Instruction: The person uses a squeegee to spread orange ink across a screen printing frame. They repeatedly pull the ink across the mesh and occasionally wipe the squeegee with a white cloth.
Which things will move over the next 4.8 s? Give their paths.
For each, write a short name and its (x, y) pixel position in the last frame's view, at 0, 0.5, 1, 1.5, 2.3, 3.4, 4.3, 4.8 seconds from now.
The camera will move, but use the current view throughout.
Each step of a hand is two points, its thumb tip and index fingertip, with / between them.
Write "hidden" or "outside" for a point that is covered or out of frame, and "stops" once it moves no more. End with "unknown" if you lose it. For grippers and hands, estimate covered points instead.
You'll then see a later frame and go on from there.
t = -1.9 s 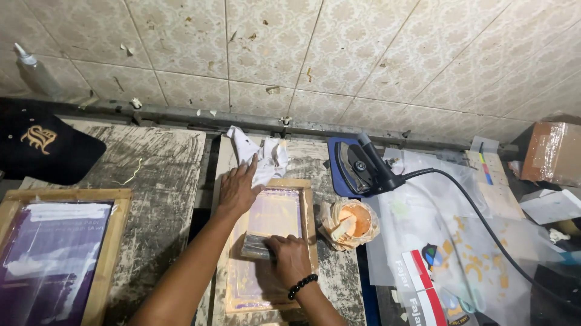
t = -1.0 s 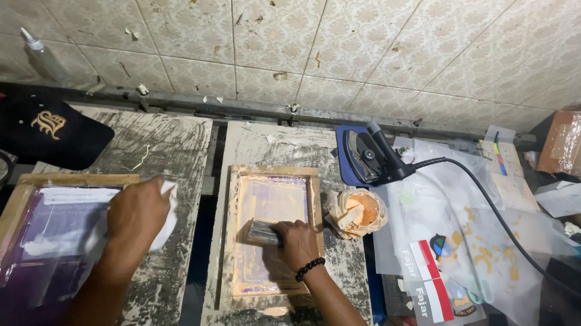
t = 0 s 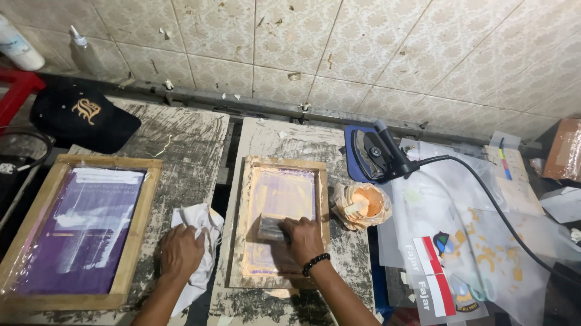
white cloth: (198, 249) (196, 245) (189, 241) stops
squeegee: (281, 229) (283, 201) (283, 183) (273, 233) (312, 226) (322, 222) stops
left hand: (203, 232)/(194, 234) (197, 225)/(179, 216) (222, 250)/(198, 219) (243, 272)/(236, 249) (242, 269)/(233, 248) (232, 270)/(224, 248) (221, 245)/(214, 226) (283, 304)/(265, 282)
right hand: (286, 231)/(280, 224) (282, 213)/(281, 195) (297, 189)/(284, 182) (285, 243)/(275, 231) (311, 226)/(331, 221) (328, 276)/(332, 261) (343, 251)/(347, 245) (341, 260)/(343, 249)

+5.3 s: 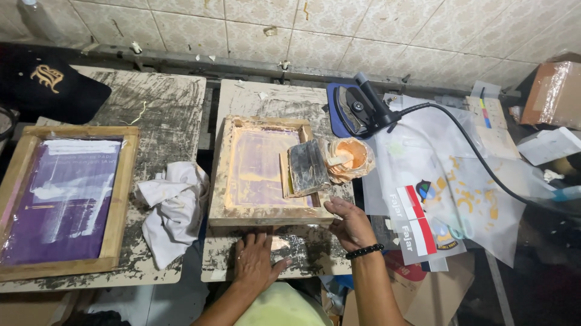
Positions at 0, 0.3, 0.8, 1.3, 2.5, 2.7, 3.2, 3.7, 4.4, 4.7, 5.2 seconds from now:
left hand: (292, 259)/(269, 236) (290, 267)/(288, 235) (241, 186)/(257, 162) (260, 165)/(271, 149) (280, 250)/(250, 255) (284, 253)/(258, 260) (296, 252)/(272, 256) (257, 260)/(269, 228) (237, 152)/(270, 144) (243, 159)/(269, 144) (250, 159)/(248, 168)
right hand: (327, 206)/(327, 197) (327, 208)/(329, 200) (326, 209)/(327, 202) (325, 210)/(327, 203) (323, 211)/(325, 203) (324, 211)/(325, 202) (323, 212)/(325, 204) (325, 214)/(326, 204) (324, 213)/(324, 204) (325, 212)/(326, 205) (324, 218)/(325, 209)

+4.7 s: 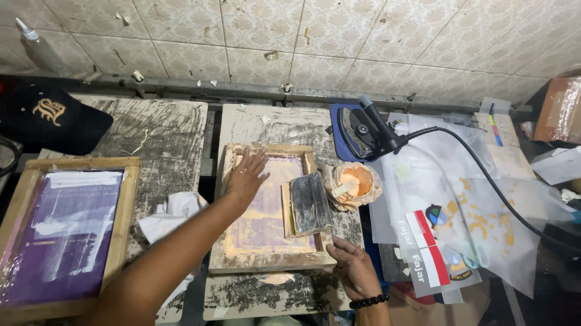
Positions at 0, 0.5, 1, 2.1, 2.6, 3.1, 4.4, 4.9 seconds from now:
squeegee: (307, 205) (307, 205) (307, 205) (302, 216) (297, 209) (272, 171) (270, 169) (271, 209)
left hand: (244, 189)/(270, 172) (250, 192)/(248, 202) (219, 261)/(209, 244) (227, 239)/(222, 221) (236, 223)/(234, 205) (234, 222)/(234, 206) stops
right hand: (329, 248)/(330, 238) (328, 253)/(329, 242) (323, 258)/(323, 247) (317, 223)/(331, 212) (305, 214)/(312, 213) (293, 181)/(283, 169) (278, 177)/(275, 169) (285, 218)/(282, 211)

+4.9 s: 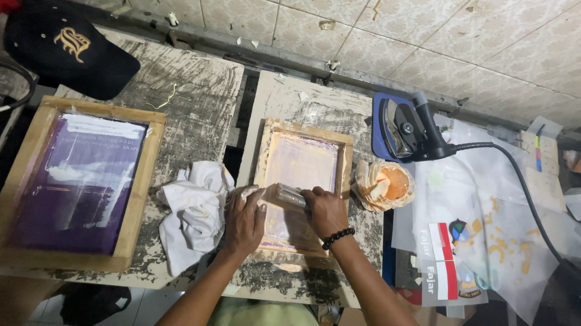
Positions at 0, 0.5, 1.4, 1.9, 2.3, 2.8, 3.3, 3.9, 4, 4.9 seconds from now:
squeegee: (298, 198) (290, 202) (298, 182) (302, 156) (291, 193) (301, 226) (297, 179) (300, 166) (296, 182) (295, 161)
right hand: (307, 208)/(304, 200) (287, 221)/(295, 210) (304, 193)/(297, 181) (312, 163)/(309, 161) (303, 199)/(298, 199) (314, 223)/(310, 227) (301, 192)/(296, 179) (315, 169)/(308, 168) (312, 187)/(305, 186) (309, 167)/(303, 164)

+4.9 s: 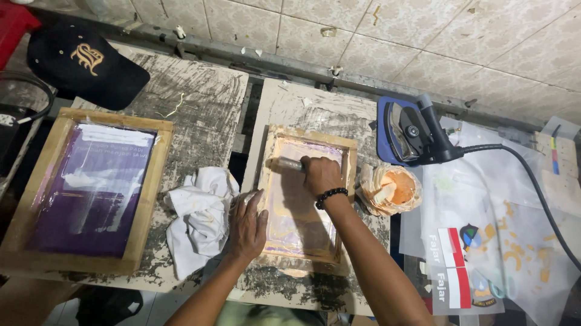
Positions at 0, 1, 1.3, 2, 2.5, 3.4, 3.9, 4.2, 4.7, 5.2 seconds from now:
squeegee: (298, 167) (313, 205) (304, 224) (300, 207) (308, 163) (301, 186) (303, 162) (300, 192) (309, 150) (305, 185)
right hand: (311, 173)/(305, 169) (322, 221)/(317, 203) (311, 235)/(303, 216) (304, 215)/(297, 195) (313, 174)/(310, 153) (307, 194)/(302, 190) (314, 168)/(308, 167) (312, 197)/(308, 197) (321, 158)/(316, 158) (317, 193)/(310, 190)

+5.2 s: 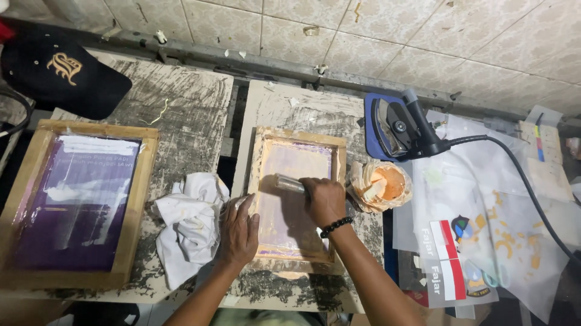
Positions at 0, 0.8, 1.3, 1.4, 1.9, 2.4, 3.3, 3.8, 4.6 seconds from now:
squeegee: (298, 186) (298, 156) (300, 190) (299, 178) (300, 164) (291, 191) (298, 158) (293, 190) (301, 186)
right hand: (310, 193)/(303, 190) (311, 161)/(305, 161) (310, 197)/(302, 191) (309, 181)/(300, 175) (311, 167)/(303, 164) (302, 193)/(294, 188) (309, 165)/(304, 163) (308, 196)/(302, 196) (311, 189)/(305, 191)

